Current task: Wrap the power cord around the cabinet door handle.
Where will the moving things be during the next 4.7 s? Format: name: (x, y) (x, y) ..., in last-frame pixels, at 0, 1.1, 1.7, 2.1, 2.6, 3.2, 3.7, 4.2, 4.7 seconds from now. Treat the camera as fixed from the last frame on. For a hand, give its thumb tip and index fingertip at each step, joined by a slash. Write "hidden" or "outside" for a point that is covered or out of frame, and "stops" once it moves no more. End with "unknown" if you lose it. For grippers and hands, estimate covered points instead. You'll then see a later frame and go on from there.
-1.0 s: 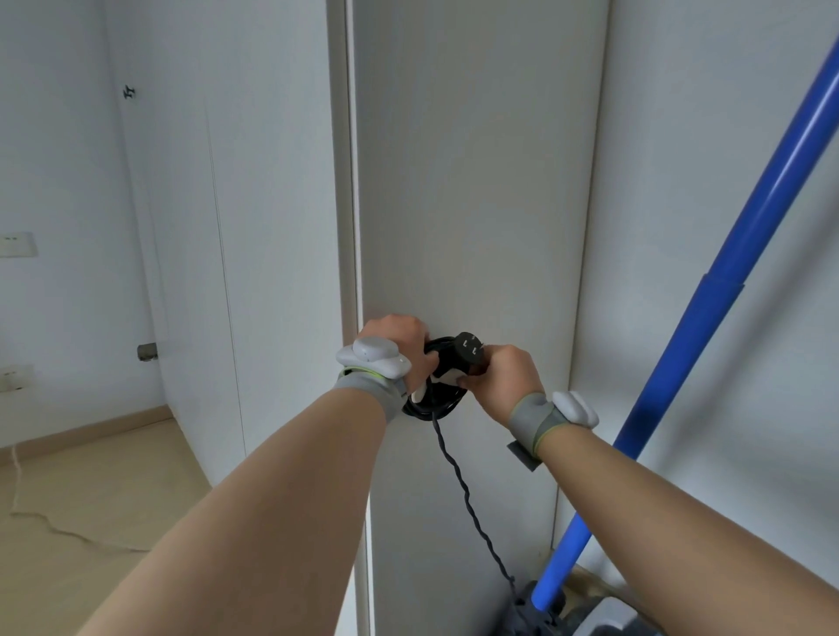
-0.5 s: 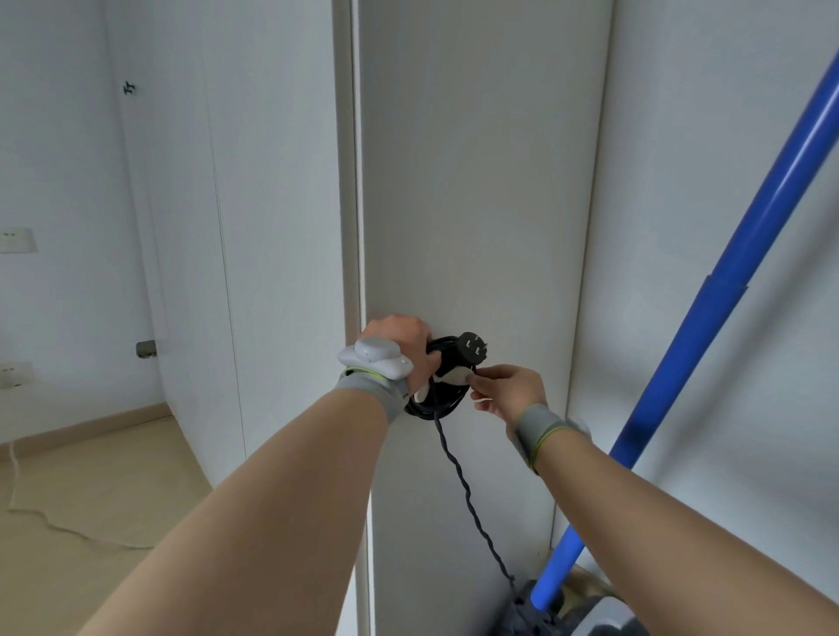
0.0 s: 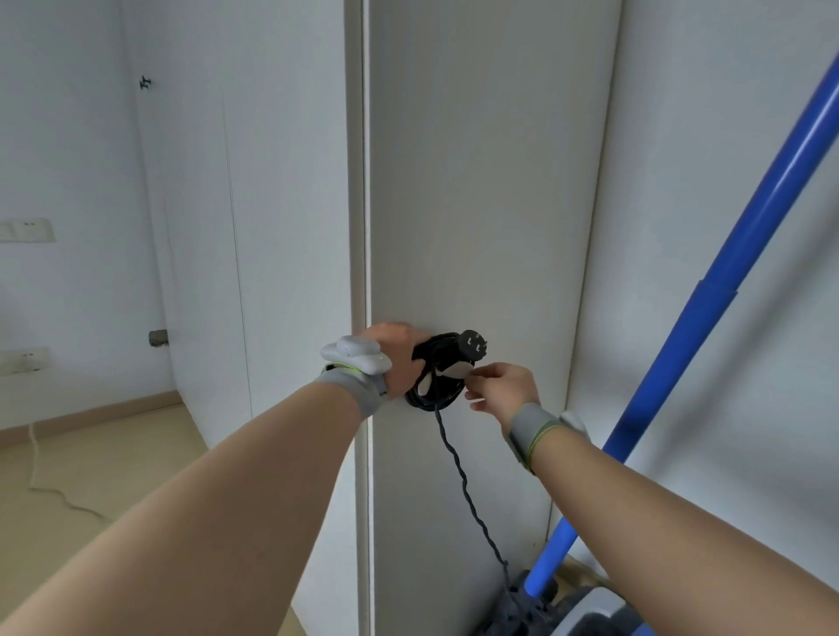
left hand: (417, 353)/(422, 356) (352, 367)/(378, 370) (335, 375)/(362, 381) (354, 381)/(383, 385) (436, 402)/(413, 422) (425, 378)/(415, 396) (417, 385)/(411, 401) (421, 388)/(424, 399) (426, 388)/(422, 401)
right hand: (467, 384)/(466, 380) (420, 382)/(442, 402) (416, 385)/(430, 394) (439, 386)/(427, 381) (430, 369)/(425, 365) (428, 370)/(425, 369) (428, 371)/(424, 370) (437, 374)/(433, 374) (430, 373)/(425, 373)

